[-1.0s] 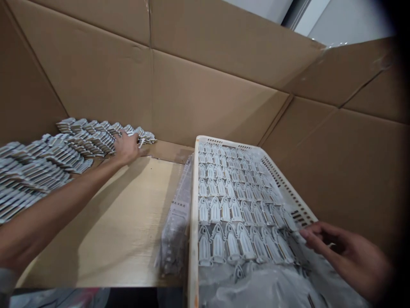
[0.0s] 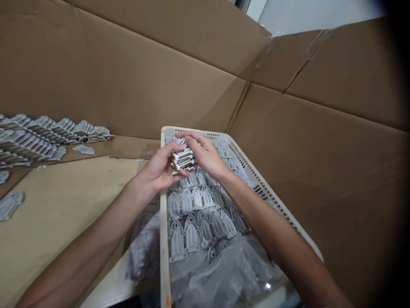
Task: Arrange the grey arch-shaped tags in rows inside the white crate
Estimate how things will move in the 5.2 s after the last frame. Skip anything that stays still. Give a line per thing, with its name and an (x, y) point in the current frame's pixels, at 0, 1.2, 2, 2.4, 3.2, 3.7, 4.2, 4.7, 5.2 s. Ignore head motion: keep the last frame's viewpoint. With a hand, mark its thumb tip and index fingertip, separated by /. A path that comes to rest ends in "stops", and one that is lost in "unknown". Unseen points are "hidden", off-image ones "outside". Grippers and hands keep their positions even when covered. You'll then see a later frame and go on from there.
stack of grey arch-shaped tags: (183, 157) (188, 159) (200, 175) (207, 183) (198, 177) (191, 164) (195, 170) (198, 205) (189, 180)
grey arch-shaped tag: hidden hidden hidden hidden (241, 202) (192, 285) (183, 287) stops
grey arch-shaped tag: hidden hidden hidden hidden hidden hidden hidden (213, 199) (203, 271)
left hand: (188, 149)/(189, 148) (197, 159)/(196, 154) unknown
right hand: (183, 137)/(176, 138) (273, 202)/(266, 200) (266, 202)/(263, 202) (223, 195)/(209, 174) (239, 209)/(241, 209) (195, 284)/(193, 263) (194, 255)/(203, 256) (227, 199)/(210, 193) (207, 269)/(207, 259)

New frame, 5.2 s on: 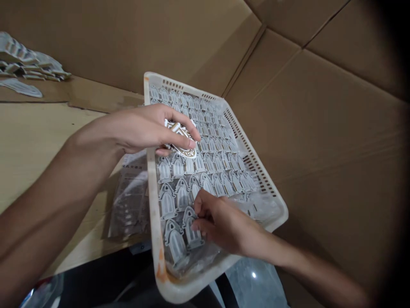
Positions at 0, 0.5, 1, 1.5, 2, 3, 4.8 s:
stack of grey arch-shaped tags: (182, 139) (187, 145) (199, 158) (200, 143) (201, 148) (201, 148) (204, 150)
grey arch-shaped tag: hidden hidden (235, 172) (207, 223) (223, 216) (208, 224) (210, 223)
left hand: (203, 149)/(196, 141) (205, 153)/(207, 141) (223, 150)/(225, 146) (210, 151)/(221, 137) (214, 153)/(221, 144) (213, 156)/(223, 139) (214, 159)/(213, 151)
right hand: (195, 225)/(197, 217) (195, 223)/(204, 218) (234, 173)/(225, 164) (216, 219)/(214, 211) (225, 211)/(229, 210) (210, 218)/(216, 218) (223, 210)/(224, 209)

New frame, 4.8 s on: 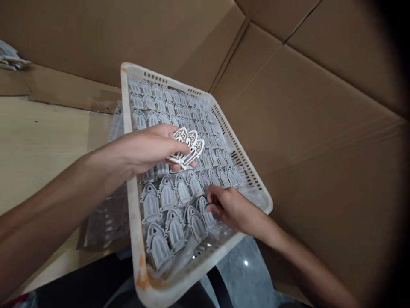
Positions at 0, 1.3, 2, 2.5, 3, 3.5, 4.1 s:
stack of grey arch-shaped tags: (187, 147) hidden (208, 164) (206, 168) (205, 167) (205, 170) (207, 172)
grey arch-shaped tag: hidden hidden (224, 180) (238, 186) (233, 201) (234, 197) (228, 204)
right hand: (211, 207)/(212, 207) (229, 204)/(227, 205) (224, 200)/(225, 186) (238, 190)/(237, 181) (235, 196)/(242, 206) (234, 192)/(241, 200) (230, 200)/(237, 206)

